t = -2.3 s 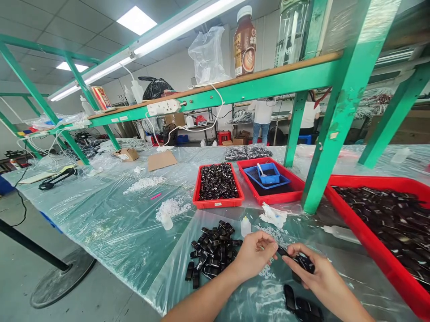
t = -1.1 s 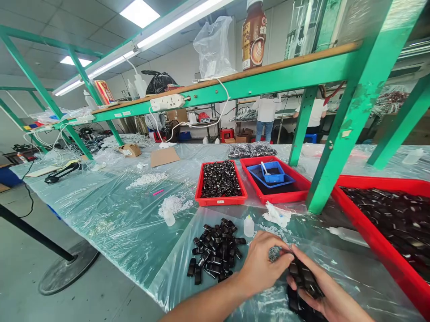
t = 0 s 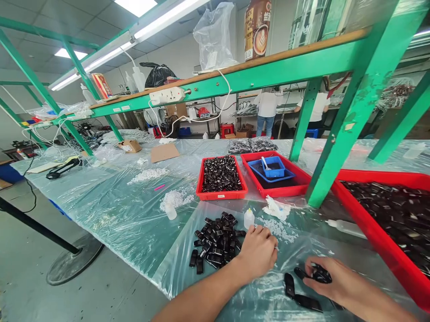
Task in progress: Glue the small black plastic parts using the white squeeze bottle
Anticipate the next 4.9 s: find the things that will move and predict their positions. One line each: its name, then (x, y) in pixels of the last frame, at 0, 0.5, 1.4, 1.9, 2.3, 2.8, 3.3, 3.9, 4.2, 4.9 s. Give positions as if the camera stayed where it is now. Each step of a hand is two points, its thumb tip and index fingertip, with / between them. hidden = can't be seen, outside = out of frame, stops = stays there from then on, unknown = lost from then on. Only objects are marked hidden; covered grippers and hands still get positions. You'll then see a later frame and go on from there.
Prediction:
handful of black plastic parts: (320, 274) (312, 253) (307, 256) (307, 254) (307, 254) (308, 253) (308, 253) (301, 265) (322, 257) (333, 260)
left hand: (276, 250)/(273, 249) (273, 244)/(275, 246) (281, 240)/(282, 240) (282, 241)/(286, 240) (282, 239)/(289, 239) (284, 238)/(285, 237) (288, 240)/(284, 235) (288, 244)/(291, 241) (294, 260)/(295, 263) (302, 288)/(310, 299)
right hand: (304, 274)/(313, 278) (292, 249)/(299, 252) (293, 251)/(294, 252) (290, 249)/(294, 251) (288, 247)/(293, 249) (289, 246)/(293, 249) (288, 241)/(294, 249) (288, 236)/(284, 247) (309, 231)/(303, 237) (318, 236)/(310, 241)

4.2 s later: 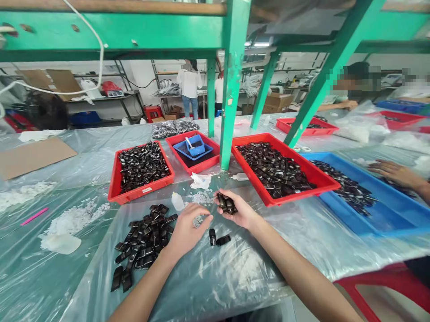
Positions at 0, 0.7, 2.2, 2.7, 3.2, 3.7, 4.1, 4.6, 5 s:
handful of black plastic parts: (226, 204) (231, 203) (219, 204) (219, 208) (217, 212) (218, 212) (217, 210) (217, 218) (225, 208)
left hand: (211, 216)/(212, 218) (219, 232)/(224, 236) (204, 216)/(201, 214) (203, 207)/(200, 211) (203, 209)/(200, 212) (203, 209)/(201, 210) (205, 212)/(200, 207) (202, 206)/(199, 204) (204, 213)/(205, 214)
right hand: (218, 190)/(216, 195) (221, 191)/(219, 196) (212, 207)/(212, 208) (208, 211)/(211, 213) (209, 216)/(210, 218) (208, 217)/(209, 219) (205, 213)/(211, 215) (207, 203)/(204, 213) (215, 195)/(214, 200)

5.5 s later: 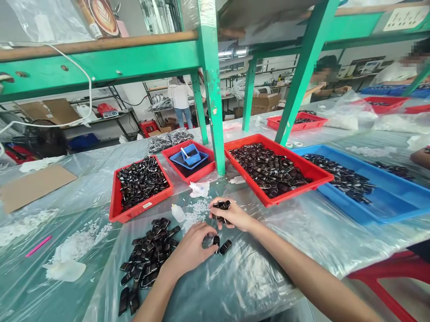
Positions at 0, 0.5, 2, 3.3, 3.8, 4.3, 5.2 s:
handful of black plastic parts: (222, 209) (220, 215) (219, 211) (216, 218) (217, 217) (218, 219) (221, 207)
left hand: (214, 246)/(217, 241) (212, 242)/(213, 236) (201, 224)/(203, 227) (197, 213)/(196, 219) (195, 216)/(194, 223) (196, 218)/(195, 225) (224, 242)/(222, 240)
right hand: (208, 209)/(209, 209) (208, 210)/(209, 214) (206, 211)/(210, 214) (204, 222)/(208, 227) (205, 221)/(208, 226) (205, 220)/(207, 223) (209, 204)/(213, 208)

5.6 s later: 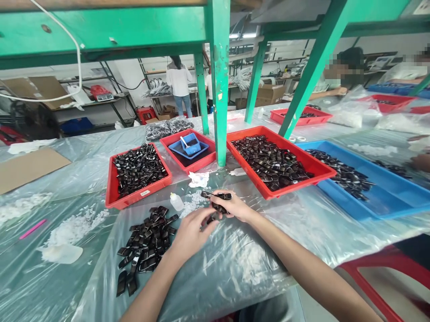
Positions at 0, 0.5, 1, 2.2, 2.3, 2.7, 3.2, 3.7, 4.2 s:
handful of black plastic parts: (220, 201) (217, 210) (216, 210) (223, 194) (229, 186) (288, 149) hidden hidden hidden
small black plastic part: (212, 218) (200, 207) (199, 204) hidden hidden hidden hidden hidden hidden
left hand: (215, 221)/(217, 214) (204, 209)/(204, 202) (204, 205)/(200, 201) (199, 204)/(200, 200) stops
right hand: (208, 197)/(212, 202) (204, 208)/(207, 212) (204, 210)/(206, 212) (213, 186)/(218, 189) (219, 177)/(224, 181) (272, 145)/(279, 149) (280, 148)/(283, 147) (283, 153)/(285, 145) (285, 150)/(285, 146)

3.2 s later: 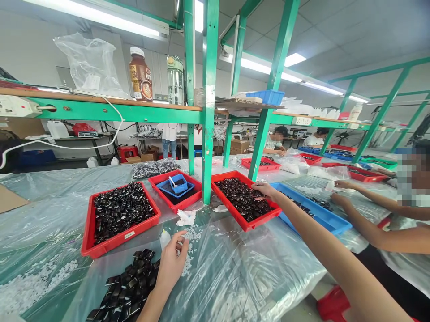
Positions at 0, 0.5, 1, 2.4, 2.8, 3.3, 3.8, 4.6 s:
left hand: (188, 238)/(187, 234) (188, 238)/(187, 234) (188, 239)/(188, 235) (192, 241)/(191, 238) (191, 242)/(191, 239) (190, 243)/(188, 238) (191, 244)/(188, 239) (151, 226)/(156, 227)
right hand: (249, 188)/(251, 187) (251, 191)/(252, 185) (252, 189)/(252, 187) (237, 205)/(237, 195) (234, 201)/(234, 192) (239, 200)/(238, 194) (241, 199)/(239, 194) (194, 232)/(192, 238)

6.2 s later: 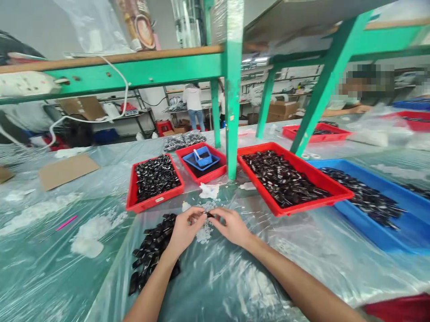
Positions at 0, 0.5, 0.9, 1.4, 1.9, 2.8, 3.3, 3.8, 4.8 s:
white squeeze bottle: (186, 207) (186, 207) (186, 210) (186, 211) (186, 211) (186, 210) (186, 202) (178, 202) (186, 204)
pile of black plastic parts: (153, 250) (153, 250) (153, 250) (153, 250) (174, 247) (177, 247) stops
small black plastic part: (209, 215) (218, 212) (222, 213) (224, 211) (225, 212) (225, 212) (226, 211) (223, 212) (215, 203)
left hand: (205, 213)/(205, 213) (182, 201)/(184, 202) (191, 214)/(188, 205) (154, 222)/(153, 215) (180, 230)/(173, 218) (192, 212)/(189, 207) (192, 204)/(184, 193) (180, 200)/(179, 193) (182, 199)/(184, 206)
right hand: (209, 218)/(206, 216) (215, 215)/(214, 213) (218, 212)/(218, 216) (219, 210)/(221, 213) (219, 211)/(219, 213) (221, 214)/(219, 216) (216, 216)/(216, 212) (213, 217)/(214, 208) (215, 206)/(215, 202)

